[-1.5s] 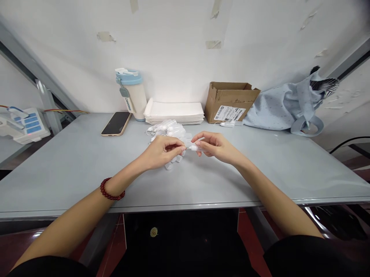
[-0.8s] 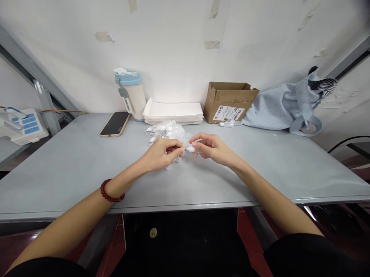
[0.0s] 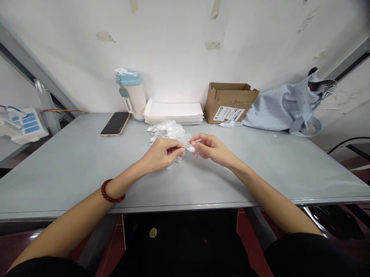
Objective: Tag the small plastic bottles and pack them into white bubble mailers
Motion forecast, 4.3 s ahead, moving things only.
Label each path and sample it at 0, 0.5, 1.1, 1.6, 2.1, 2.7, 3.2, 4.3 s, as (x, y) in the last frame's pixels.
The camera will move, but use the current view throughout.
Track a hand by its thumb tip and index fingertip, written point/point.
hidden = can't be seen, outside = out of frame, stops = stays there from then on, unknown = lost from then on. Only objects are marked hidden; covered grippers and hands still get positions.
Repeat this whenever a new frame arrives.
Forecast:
small clear plastic bottle: (193, 149) (193, 152) (173, 128) (174, 127) (174, 127) hidden hidden hidden
small clear plastic bottle: (228, 124) (228, 124) (228, 124) (226, 124) (222, 127) (197, 132) (195, 138) (195, 139)
left hand: (183, 150)/(183, 157) (184, 152)/(183, 160) (164, 129)/(165, 135) (159, 128)/(163, 129) (158, 127)/(163, 125) (177, 138)/(179, 135) (181, 139)/(182, 144) (182, 142)/(182, 148)
right hand: (190, 142)/(190, 147) (189, 144)/(189, 148) (226, 125)/(223, 120) (229, 129)/(224, 124) (225, 129)/(220, 125) (205, 135)/(199, 130) (201, 140)/(195, 135) (201, 141)/(194, 138)

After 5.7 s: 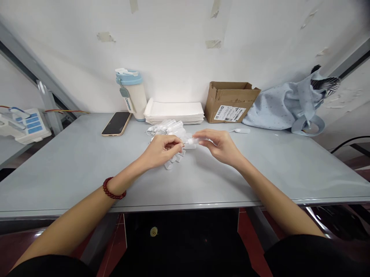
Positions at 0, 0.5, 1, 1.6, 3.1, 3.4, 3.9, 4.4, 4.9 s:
small clear plastic bottle: (195, 141) (195, 143) (194, 140) (194, 141) (168, 123) stops
small clear plastic bottle: (243, 130) (243, 130) (243, 130) (243, 130) (243, 130) (240, 129) (231, 127) (199, 136) (199, 139)
left hand: (183, 146)/(183, 151) (185, 148)/(184, 154) (182, 142)/(182, 153) (184, 144)/(185, 154) (162, 126)/(160, 133) (160, 125)/(161, 130) (164, 123)/(166, 124) (181, 140)/(183, 138) (181, 140)/(183, 142)
right hand: (200, 141)/(190, 139) (198, 142)/(190, 140) (198, 141)/(190, 138) (199, 142)/(191, 140) (241, 129)/(235, 121) (242, 131)/(236, 125) (233, 130)/(228, 127) (202, 139)/(195, 136) (200, 142)/(193, 139)

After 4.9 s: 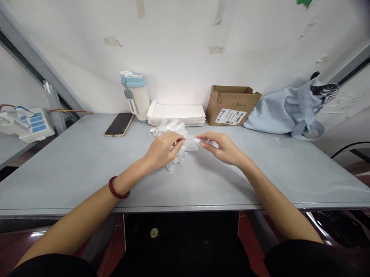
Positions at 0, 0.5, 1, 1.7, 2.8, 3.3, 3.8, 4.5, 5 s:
small clear plastic bottle: (202, 141) (203, 139) (199, 143) (199, 143) (197, 145) (198, 143) (196, 145) (178, 124) (180, 129)
left hand: (183, 142)/(184, 143) (185, 142)/(184, 146) (186, 140)/(182, 149) (187, 140)/(184, 148) (189, 144)/(187, 150) (187, 139)/(185, 149) (188, 143)/(186, 150) (167, 126)/(168, 133) (170, 135)/(169, 139)
right hand: (201, 144)/(194, 141) (201, 142)/(194, 139) (197, 144)/(190, 142) (197, 145)/(189, 142) (196, 147)/(190, 147) (196, 144)/(190, 144) (194, 147)/(188, 147) (193, 145)/(194, 124) (196, 145)/(194, 131)

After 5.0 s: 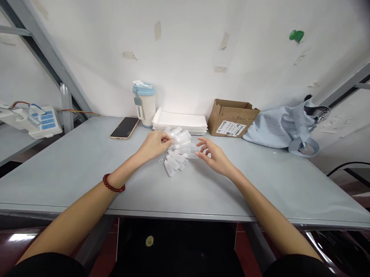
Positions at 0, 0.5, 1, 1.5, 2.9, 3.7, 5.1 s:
small clear plastic bottle: (183, 137) (175, 133) (175, 133) (175, 133) hidden hidden hidden
white bubble mailer: (181, 120) (181, 120) (177, 119) (178, 120) (212, 154) (219, 150) (216, 155)
small clear plastic bottle: hidden hidden hidden hidden hidden (176, 139) (191, 147)
left hand: (173, 142)/(171, 146) (167, 134)/(169, 137) (169, 132)/(170, 136) (155, 115)/(162, 127) (192, 155)/(189, 161) (174, 141)/(173, 143) (187, 147)/(188, 147)
right hand: (197, 153)/(196, 140) (195, 128)/(191, 125) (192, 125)/(190, 126) (200, 127)/(194, 129) (202, 162)/(197, 142) (210, 154)/(206, 140) (202, 162)/(197, 148)

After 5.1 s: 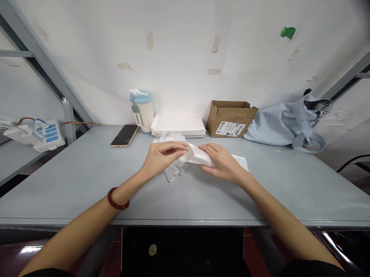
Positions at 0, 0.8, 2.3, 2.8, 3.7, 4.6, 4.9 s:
white bubble mailer: (214, 158) (218, 153) (218, 154) (217, 155) (208, 158) (241, 147) (237, 137)
small clear plastic bottle: hidden (173, 138) (171, 139) (185, 148) hidden hidden hidden
left hand: (185, 151)/(186, 151) (170, 139)/(168, 142) (167, 139)/(168, 142) (179, 144)/(180, 146) (181, 150)/(177, 160) (197, 150)/(199, 155) (207, 138)/(206, 140)
right hand: (201, 165)/(196, 151) (207, 157)/(203, 144) (206, 157)/(202, 144) (204, 159)/(201, 146) (196, 164)/(195, 143) (214, 148)/(200, 145) (221, 139)/(221, 130)

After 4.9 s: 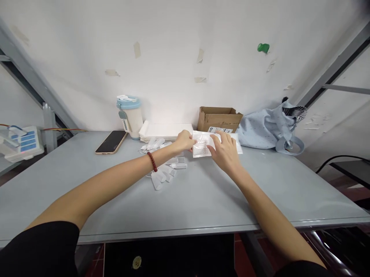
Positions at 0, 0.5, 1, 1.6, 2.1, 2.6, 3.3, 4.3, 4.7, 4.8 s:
white bubble mailer: (167, 129) (167, 129) (173, 129) (170, 129) (191, 143) (189, 147) (193, 159) (207, 152) (205, 154) (203, 155)
small clear plastic bottle: hidden hidden hidden hidden hidden hidden hidden (166, 165) (159, 142) (166, 147)
left hand: (196, 143)/(194, 145) (188, 144)/(190, 143) (171, 136)/(169, 135) (169, 129)/(170, 132) (186, 147)/(181, 147) (164, 148)/(167, 144) (174, 154)/(173, 156) (164, 169)/(169, 165) (163, 146)/(161, 143) (168, 150)/(166, 145)
right hand: (209, 144)/(208, 135) (203, 155)/(202, 147) (202, 156)/(203, 146) (199, 153)/(206, 138) (201, 150)/(195, 144) (197, 156)/(192, 140) (191, 162)/(188, 144) (201, 154)/(199, 140) (199, 156)/(196, 143) (197, 157)/(195, 143)

